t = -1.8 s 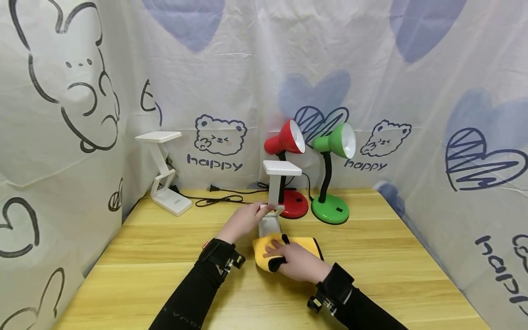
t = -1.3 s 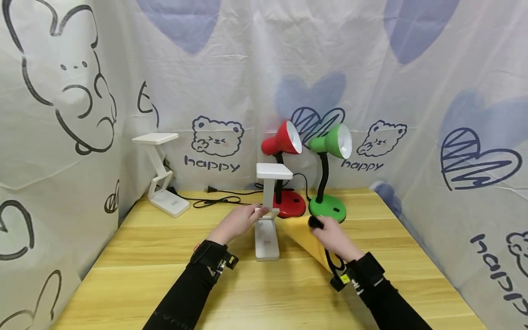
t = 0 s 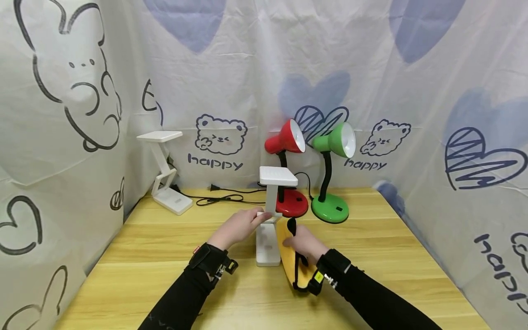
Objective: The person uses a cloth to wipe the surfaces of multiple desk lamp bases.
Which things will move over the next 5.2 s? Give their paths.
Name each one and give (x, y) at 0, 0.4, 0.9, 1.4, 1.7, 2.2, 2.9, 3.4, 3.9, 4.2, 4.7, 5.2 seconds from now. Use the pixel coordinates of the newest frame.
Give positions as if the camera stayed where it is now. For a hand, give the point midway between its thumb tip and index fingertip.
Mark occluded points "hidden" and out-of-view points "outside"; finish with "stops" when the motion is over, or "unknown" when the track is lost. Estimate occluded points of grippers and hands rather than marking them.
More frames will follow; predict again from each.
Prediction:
yellow and black cloth: (290, 255) (296, 271) (289, 242) (288, 240) (291, 256) (293, 265) (287, 237) (292, 258) (293, 267) (289, 243) (288, 240) (296, 275)
right hand: (283, 240) (285, 254) (286, 227) (284, 227) (284, 242) (285, 248) (281, 223) (284, 242) (285, 248) (283, 229) (281, 226) (287, 254)

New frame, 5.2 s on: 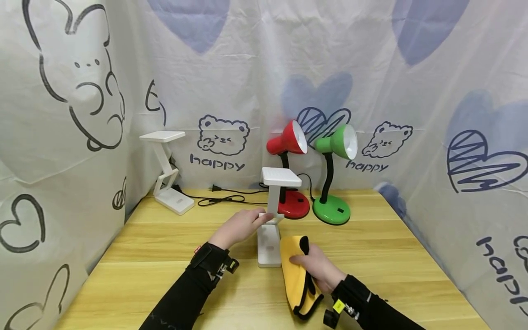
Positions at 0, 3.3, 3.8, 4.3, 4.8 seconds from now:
yellow and black cloth: (298, 277) (287, 224) (260, 208) (275, 217) (291, 227)
right hand: (289, 255) (269, 213) (267, 214) unknown

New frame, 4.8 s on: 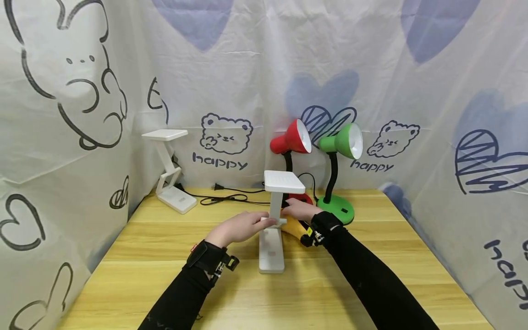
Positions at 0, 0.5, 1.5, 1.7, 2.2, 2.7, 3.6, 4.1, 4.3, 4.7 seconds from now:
yellow and black cloth: (294, 227) (294, 236) (295, 258) (299, 268) (296, 276) (278, 281) (296, 277) (289, 280) (296, 278) (302, 277)

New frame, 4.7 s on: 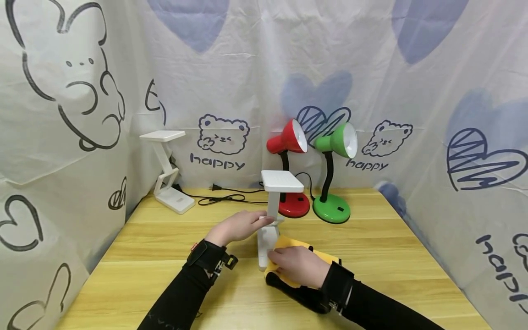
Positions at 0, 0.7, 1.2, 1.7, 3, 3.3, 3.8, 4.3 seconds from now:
yellow and black cloth: (299, 274) (278, 272) (276, 261) (281, 252) (282, 259) (283, 246) (282, 240) (282, 255)
right hand: (272, 268) (250, 274) (255, 269) (253, 263) (250, 274) (249, 255) (245, 241) (248, 267)

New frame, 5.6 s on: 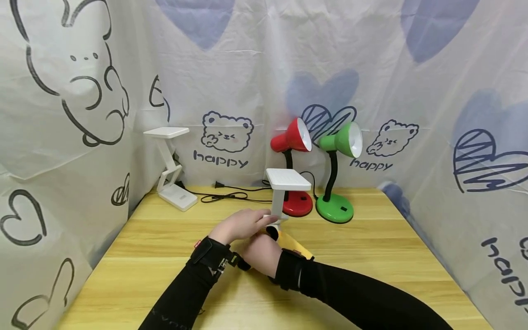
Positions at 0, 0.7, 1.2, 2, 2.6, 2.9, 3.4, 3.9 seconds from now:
yellow and black cloth: (288, 243) (288, 258) (289, 238) (285, 271) (302, 233) (294, 234) (263, 202) (292, 230)
right hand: (249, 250) (254, 269) (248, 237) (283, 274) (301, 211) (284, 206) (267, 207) (272, 209)

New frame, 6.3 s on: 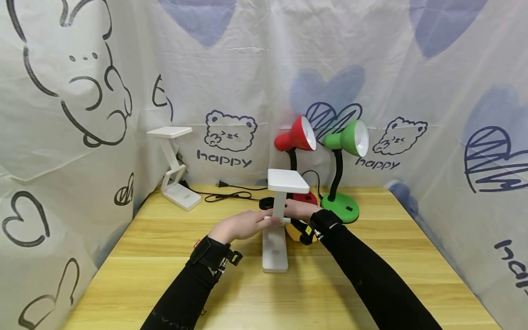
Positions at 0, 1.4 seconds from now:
yellow and black cloth: (293, 229) (382, 230)
right hand: (271, 213) (400, 219)

